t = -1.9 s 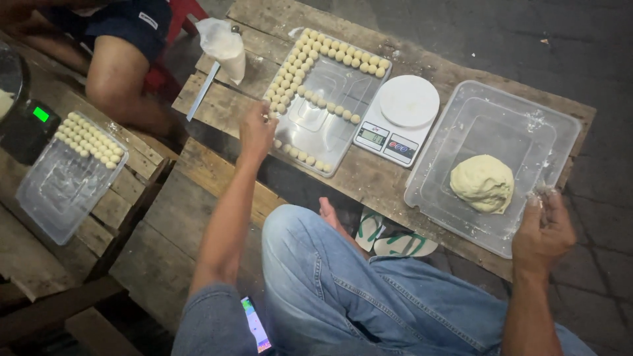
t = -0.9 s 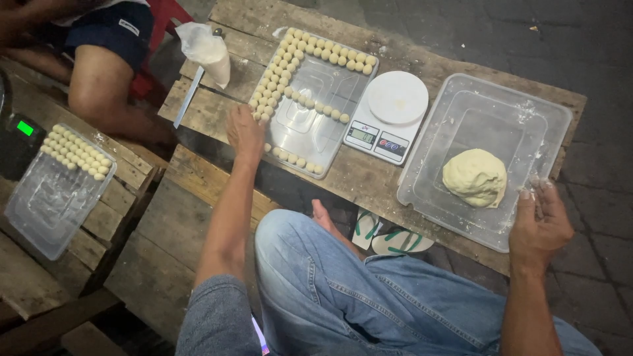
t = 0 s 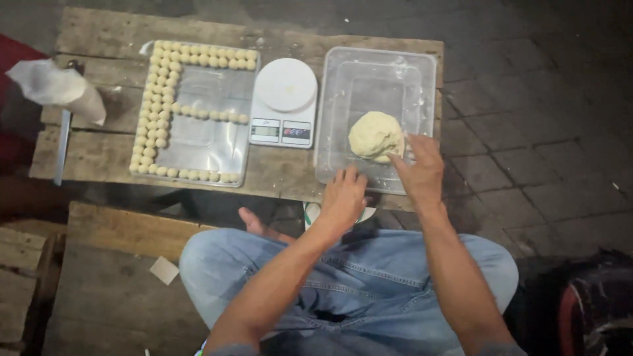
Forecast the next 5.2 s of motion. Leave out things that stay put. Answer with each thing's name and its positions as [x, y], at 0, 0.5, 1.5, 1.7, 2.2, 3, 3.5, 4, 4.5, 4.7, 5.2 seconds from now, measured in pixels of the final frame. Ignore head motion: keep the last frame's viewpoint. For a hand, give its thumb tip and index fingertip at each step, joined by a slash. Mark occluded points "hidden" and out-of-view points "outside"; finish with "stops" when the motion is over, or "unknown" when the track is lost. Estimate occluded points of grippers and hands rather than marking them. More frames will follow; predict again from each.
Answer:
small dough ball: hidden hidden [417, 135] [395, 138] [358, 144] [325, 134] [283, 91] stops
left hand: [364, 199]/[361, 181] [362, 196]/[374, 182] [365, 191]/[374, 175] [376, 161]/[360, 144] [358, 150]/[355, 138] [330, 137]/[319, 130] [280, 94]/[279, 83] [299, 131]/[288, 111] [356, 186]/[356, 181] [349, 189]/[351, 182] [356, 195]/[357, 199]
right hand: [391, 157]/[404, 137] [393, 147]/[397, 137] [418, 138]/[424, 130] [417, 137]/[400, 127] [401, 146]/[378, 136] [386, 151]/[403, 120] [396, 143]/[404, 124] [404, 143]/[409, 132] [380, 160]/[383, 149] [380, 160]/[383, 150] [347, 131]/[353, 126]

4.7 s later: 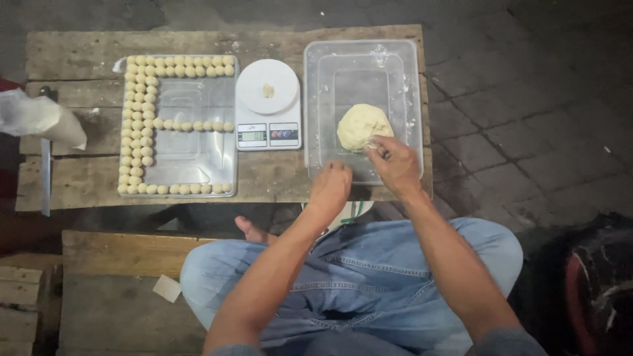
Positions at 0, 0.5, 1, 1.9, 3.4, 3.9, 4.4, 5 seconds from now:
small dough ball: [268, 90] [268, 90] [268, 90] hidden hidden hidden hidden [314, 150]
left hand: [342, 183]/[344, 175] [349, 189]/[350, 192] [330, 175]/[332, 183] [251, 103]/[269, 99] [303, 143]/[317, 110] [270, 141]/[313, 112] [323, 153]/[326, 149] [304, 147]/[312, 132]
right hand: [370, 150]/[372, 140] [335, 125]/[340, 118] [272, 100]/[277, 82] [279, 128]/[282, 123] [301, 177]/[286, 131] [276, 217]/[261, 163] [304, 174]/[288, 129] [346, 139]/[355, 92]

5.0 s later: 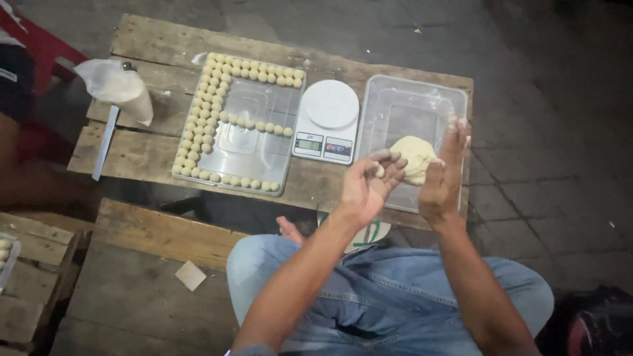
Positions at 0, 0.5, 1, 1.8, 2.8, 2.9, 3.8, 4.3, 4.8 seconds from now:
small dough ball: [380, 170] [272, 143] hidden hidden [211, 160] stops
small dough ball: hidden hidden hidden hidden hidden hidden [465, 168] [413, 174] [351, 113]
left hand: [378, 165]/[388, 153] [285, 149]/[284, 141] [213, 164]/[204, 155] [245, 156]/[240, 153] [404, 217]/[412, 203] [403, 216]/[412, 202] [403, 219]/[410, 199] [416, 179]/[410, 168] [346, 115]/[344, 112]
right hand: [433, 163]/[448, 124] [462, 200]/[481, 178] [454, 193]/[464, 173] [455, 188]/[456, 180] [435, 175]/[439, 166] [436, 175]/[439, 168] [466, 169]/[471, 163] [449, 182]/[439, 159] [446, 172]/[448, 160]

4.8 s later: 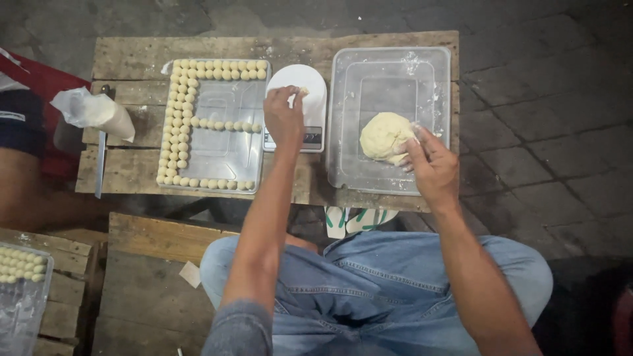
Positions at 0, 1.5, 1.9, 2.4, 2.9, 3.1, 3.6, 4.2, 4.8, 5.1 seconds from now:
small dough ball: [302, 92] [293, 100] [293, 100] [293, 100] [293, 100] [293, 100] [293, 100] [293, 100] [290, 93] [353, 139]
left hand: [300, 94]/[298, 92] [367, 195]/[367, 193] [366, 194]/[368, 193] [377, 165]/[363, 148] [348, 152]/[343, 146] [339, 147]/[334, 141] [374, 137]/[366, 130] [284, 102]/[284, 101] [293, 98]/[291, 96] [345, 140]/[343, 134]
right hand: [412, 142]/[415, 126] [404, 146]/[409, 139] [418, 142]/[425, 136] [409, 147]/[394, 144] [400, 151]/[390, 150] [408, 141]/[398, 142] [414, 139]/[395, 144] [419, 142]/[410, 142] [395, 156]/[397, 152] [363, 150]/[368, 130]

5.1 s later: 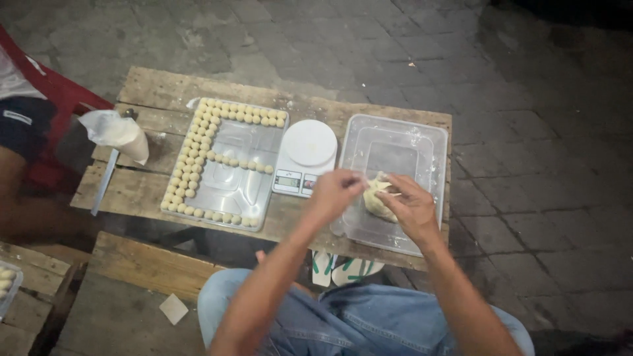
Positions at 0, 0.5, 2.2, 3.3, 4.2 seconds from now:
small dough ball: [371, 184] [368, 188] hidden hidden [335, 192]
left hand: [362, 184]/[359, 178] [366, 188]/[361, 181] [373, 213]/[391, 215] [358, 189]/[384, 185] [346, 193]/[344, 185]
right hand: [377, 195]/[383, 178] [378, 194]/[382, 189] [371, 216]/[373, 176] [363, 226]/[365, 190] [408, 184]/[409, 153]

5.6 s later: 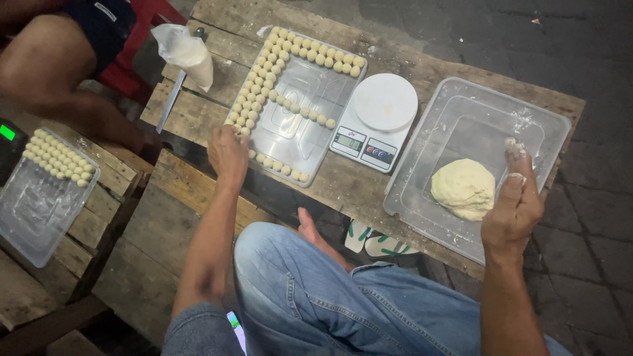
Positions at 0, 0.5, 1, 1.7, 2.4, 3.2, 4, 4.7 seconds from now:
small dough piece: hidden hidden hidden hidden [515, 192] [459, 185] [406, 99] [406, 96]
left hand: [244, 140]/[235, 133] [265, 132]/[257, 118] [448, 219]/[453, 213] [448, 225]/[463, 220] [445, 226]/[462, 217] [469, 185]/[461, 168] [395, 91]/[396, 75] [385, 86]/[376, 73]
right hand: [516, 178]/[516, 147] [517, 172]/[525, 156] [526, 198]/[530, 191] [495, 191]/[511, 181] [512, 196]/[527, 188] [540, 212]/[504, 168] [518, 186]/[521, 168] [521, 179]/[528, 170]

